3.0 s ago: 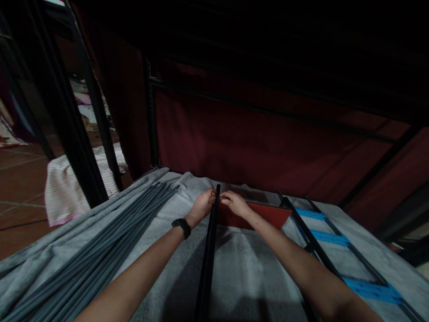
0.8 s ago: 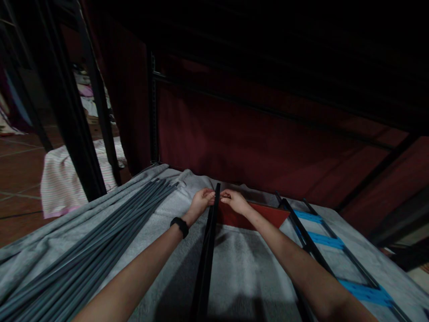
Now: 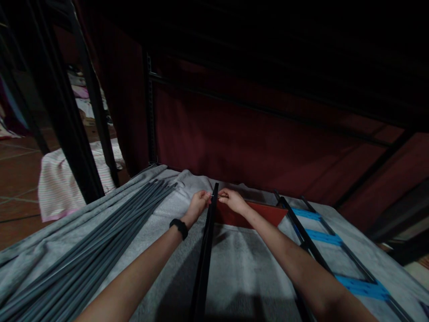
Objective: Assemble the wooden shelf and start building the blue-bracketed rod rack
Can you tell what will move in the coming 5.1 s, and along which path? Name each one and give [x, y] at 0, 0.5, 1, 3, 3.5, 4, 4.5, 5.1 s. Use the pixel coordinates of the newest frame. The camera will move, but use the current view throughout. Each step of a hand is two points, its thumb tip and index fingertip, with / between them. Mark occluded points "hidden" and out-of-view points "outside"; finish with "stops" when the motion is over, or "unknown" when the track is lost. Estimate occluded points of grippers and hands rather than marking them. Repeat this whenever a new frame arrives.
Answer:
wooden shelf with black metal frame: [249, 228] [250, 227] [249, 228] [248, 229] [249, 227] [258, 227] [272, 230] [259, 223]
left hand: [214, 193]/[211, 199] [216, 191]/[211, 197] [219, 194]/[213, 197] [218, 194]/[213, 197] [223, 194]/[214, 196] [245, 194]/[244, 186] [272, 215]/[269, 208] [283, 211]/[283, 202]
right hand: [220, 200]/[218, 197] [220, 201]/[218, 196] [220, 200]/[218, 196] [220, 200]/[217, 195] [224, 198]/[220, 187] [304, 214]/[298, 206] unknown

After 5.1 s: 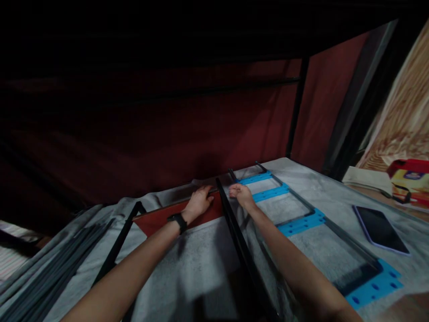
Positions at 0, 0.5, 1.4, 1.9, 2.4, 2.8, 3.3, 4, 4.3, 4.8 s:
wooden shelf with black metal frame: [188, 225] [180, 231] stops

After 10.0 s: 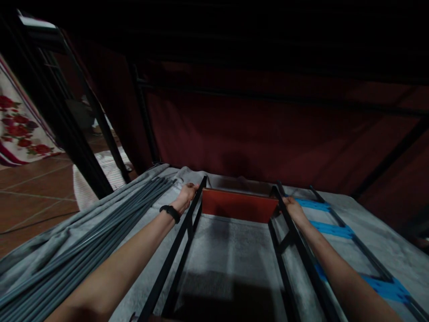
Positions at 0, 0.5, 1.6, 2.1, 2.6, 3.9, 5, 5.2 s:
wooden shelf with black metal frame: [236, 219] [235, 222] [239, 267] hidden hidden hidden hidden hidden
left hand: [200, 185]/[198, 189] [198, 188]/[198, 192] [196, 173]/[194, 177] [133, 216]/[117, 210] unknown
right hand: [282, 199]/[282, 203] [283, 199]/[282, 204] [316, 189]/[312, 198] outside unknown

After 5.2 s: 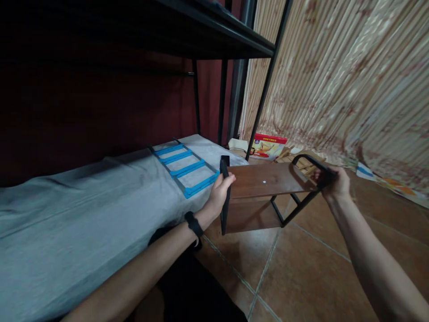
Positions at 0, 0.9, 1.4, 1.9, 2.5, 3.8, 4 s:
wooden shelf with black metal frame: [263, 193] [246, 207] [245, 209] [246, 214] [247, 212] stops
left hand: [233, 176]/[234, 175] [230, 210]/[227, 209] [231, 216]/[226, 214] unknown
right hand: [331, 169]/[324, 169] [282, 198]/[277, 198] [279, 200]/[274, 200] [282, 202]/[278, 203] [286, 202]/[282, 203] [294, 216]/[290, 215] [283, 232]/[283, 231]

